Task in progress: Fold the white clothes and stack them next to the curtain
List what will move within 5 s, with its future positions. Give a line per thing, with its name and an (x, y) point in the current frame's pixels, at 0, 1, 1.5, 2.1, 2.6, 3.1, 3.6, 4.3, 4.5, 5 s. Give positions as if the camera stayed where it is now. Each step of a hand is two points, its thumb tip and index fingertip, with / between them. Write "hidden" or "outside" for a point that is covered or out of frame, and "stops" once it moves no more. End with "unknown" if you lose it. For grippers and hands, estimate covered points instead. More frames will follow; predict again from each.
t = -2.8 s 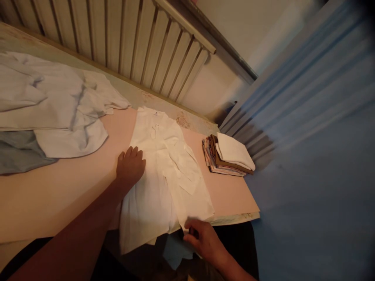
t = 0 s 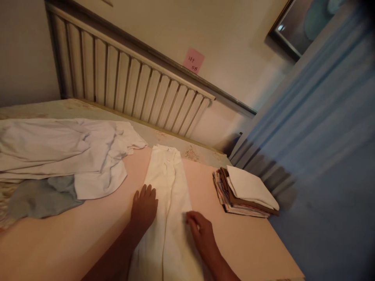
left hand: (154, 198)/(156, 190) (168, 212)/(173, 203) stops
right hand: (187, 220)/(184, 217) (176, 214)/(177, 199) (176, 206)/(176, 193) (179, 204)/(177, 194) stops

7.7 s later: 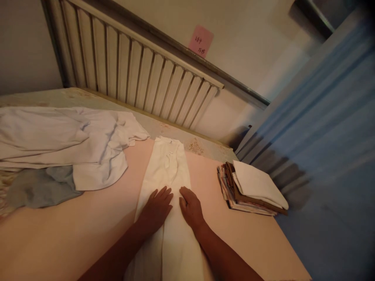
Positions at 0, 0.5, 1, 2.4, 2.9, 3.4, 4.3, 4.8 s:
left hand: (169, 204)/(173, 196) (168, 206)/(173, 196) (167, 223)/(174, 206) (114, 275)/(138, 241) (131, 260)/(151, 238) (139, 261)/(157, 242) (155, 209)/(157, 219) (155, 242)/(151, 238)
right hand: (183, 199)/(180, 190) (181, 202)/(179, 191) (183, 233)/(181, 216) (209, 280)/(201, 249) (201, 248)/(194, 235) (196, 260)/(187, 245) (198, 206)/(193, 215) (200, 228)/(196, 228)

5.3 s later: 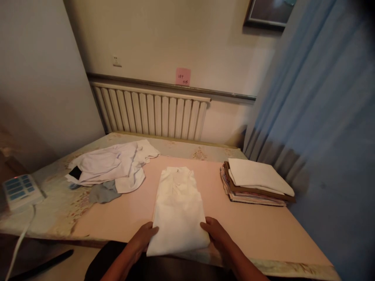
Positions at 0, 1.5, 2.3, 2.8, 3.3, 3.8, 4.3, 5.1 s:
left hand: (161, 227)/(160, 228) (176, 208)/(177, 197) (172, 210)/(174, 200) stops
right hand: (200, 224)/(199, 227) (184, 212)/(184, 200) stops

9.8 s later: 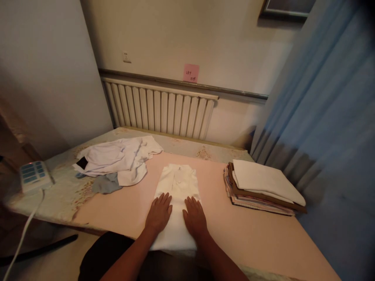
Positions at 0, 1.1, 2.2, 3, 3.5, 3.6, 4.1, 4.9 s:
left hand: (170, 206)/(172, 197) (170, 206)/(172, 197) (179, 211)/(183, 201) (173, 208)/(176, 198) (173, 208)/(176, 199) (172, 209)/(175, 199) (173, 217)/(175, 205) (170, 214)/(171, 202)
right hand: (185, 210)/(185, 200) (185, 210)/(185, 200) (184, 210)/(183, 200) (183, 210)/(183, 201) (177, 217)/(176, 206) stops

